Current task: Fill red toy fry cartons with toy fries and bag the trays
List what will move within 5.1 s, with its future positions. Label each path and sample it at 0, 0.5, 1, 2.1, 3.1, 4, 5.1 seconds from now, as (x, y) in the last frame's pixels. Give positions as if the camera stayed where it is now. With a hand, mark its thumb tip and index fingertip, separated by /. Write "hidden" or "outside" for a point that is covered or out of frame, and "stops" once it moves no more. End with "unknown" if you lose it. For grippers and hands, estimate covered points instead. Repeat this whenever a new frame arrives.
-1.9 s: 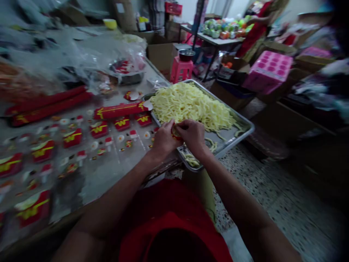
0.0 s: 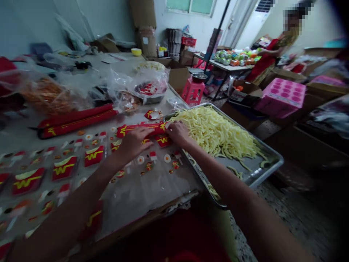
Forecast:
red toy fry carton: (165, 128) (173, 137) (183, 147) (205, 153) (218, 153) (224, 158) (200, 137)
left hand: (151, 142)/(154, 131) (199, 139)/(201, 112) (189, 157)/(185, 132) (201, 163)/(208, 144) (232, 171)/(222, 141) (230, 170)/(224, 147) (209, 150)/(202, 128)
right hand: (166, 129)/(169, 130) (200, 134)/(199, 139) (222, 178)/(211, 171) (223, 156)/(217, 156) (241, 179)/(226, 167) (232, 148)/(232, 148) (228, 159)/(212, 153)

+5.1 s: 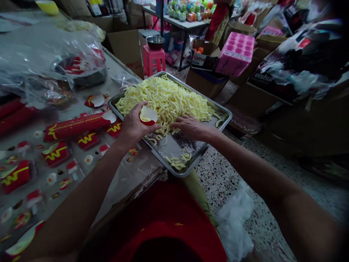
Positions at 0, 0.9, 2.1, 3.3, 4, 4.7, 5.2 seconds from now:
red toy fry carton: (148, 116) (156, 123) (165, 135) (90, 172) (70, 216) (72, 205) (72, 205)
red toy fry carton: hidden hidden hidden hidden hidden (107, 119) (111, 110)
long stack of nested red fry cartons: (80, 125) (80, 125) (80, 125) (80, 125) (80, 125) (76, 127) (64, 127)
left hand: (160, 127)/(148, 104) (166, 133)/(157, 108) (172, 147)/(166, 119) (121, 163)/(84, 147) (86, 223)/(72, 199) (108, 131)/(108, 116) (122, 128)/(114, 97)
right hand: (185, 130)/(170, 129) (184, 132)/(188, 131) (191, 147)/(190, 148) (101, 178)/(102, 172) unknown

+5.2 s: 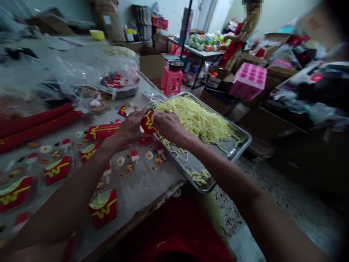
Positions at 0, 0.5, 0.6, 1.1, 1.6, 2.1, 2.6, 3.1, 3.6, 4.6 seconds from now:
red toy fry carton: (149, 122) (149, 131) (155, 133) (170, 132) (172, 139) (187, 149) (204, 137) (193, 136) (190, 158) (187, 151)
long stack of nested red fry cartons: (109, 131) (118, 130) stops
left hand: (153, 138)/(152, 111) (158, 140)/(144, 122) (164, 142)/(151, 123) (178, 140)/(169, 118) (176, 149)/(171, 126) (190, 159)/(191, 137) (207, 147)/(206, 127) (197, 148)/(194, 126) (190, 165)/(193, 146) (198, 164)/(189, 139)
right hand: (155, 123)/(155, 125) (205, 146)/(196, 148) (210, 147)/(201, 149) (213, 158)/(210, 153) (208, 153)/(207, 151) (219, 149)/(218, 150) (208, 137)/(203, 139) (208, 157)/(206, 149) (207, 160)/(203, 156) (223, 145)/(220, 145)

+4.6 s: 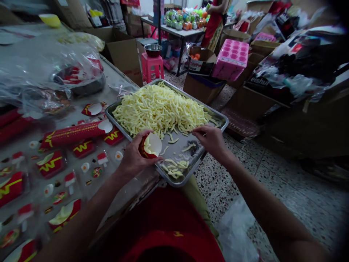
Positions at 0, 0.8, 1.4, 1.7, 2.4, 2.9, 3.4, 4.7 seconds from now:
red toy fry carton: (151, 146) (167, 136) (137, 132) (132, 137) (151, 145) (166, 141) (147, 151) (111, 190)
left hand: (164, 159)/(153, 132) (170, 145)/(167, 125) (150, 143)/(136, 118) (146, 147)/(129, 121) (155, 156)/(152, 132) (170, 152)/(166, 131) (153, 155)/(141, 135) (103, 205)/(87, 174)
right hand: (193, 133)/(191, 133) (167, 134)/(167, 136) (189, 143)/(187, 143) (168, 151)/(168, 155) (175, 144)/(174, 144) (166, 135)/(165, 136) (147, 147)/(145, 140) (99, 159)/(102, 159)

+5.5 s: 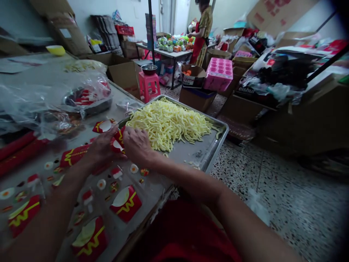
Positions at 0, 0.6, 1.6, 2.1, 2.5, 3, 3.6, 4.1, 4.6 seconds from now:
red toy fry carton: (119, 141) (125, 157) (147, 152) (170, 149) (161, 136) (157, 138) (143, 142) (148, 150) (162, 148)
long stack of nested red fry cartons: (85, 153) (94, 151) stops
left hand: (126, 150)/(121, 129) (134, 162)/(123, 140) (152, 158)/(145, 133) (168, 156)/(169, 135) (164, 144)/(158, 124) (164, 144)/(156, 125) (152, 150)/(140, 131) (151, 159)/(142, 137) (167, 156)/(160, 137)
right hand: (123, 142)/(125, 140) (183, 151)/(178, 155) (187, 151)/(184, 148) (180, 145)/(182, 146) (168, 136)/(166, 139) (158, 133)/(156, 134) (184, 152)/(183, 152) (166, 161)/(165, 162) (165, 146)/(164, 145)

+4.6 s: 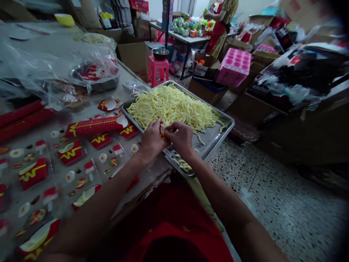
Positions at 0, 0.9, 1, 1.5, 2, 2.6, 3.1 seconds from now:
red toy fry carton: (164, 132) (167, 123) (167, 124) (157, 129) (176, 134) (183, 140) (151, 149)
left hand: (168, 141)/(163, 122) (174, 132)/(167, 112) (173, 133)/(166, 113) (163, 137)/(157, 116) (176, 143)/(174, 122) (183, 144)/(179, 125) (155, 159)/(139, 129)
right hand: (167, 130)/(166, 130) (195, 146)/(194, 145) (196, 149)/(194, 149) (184, 155)/(181, 156) (201, 141)/(199, 141) (181, 135)/(179, 136) (157, 151)/(153, 149)

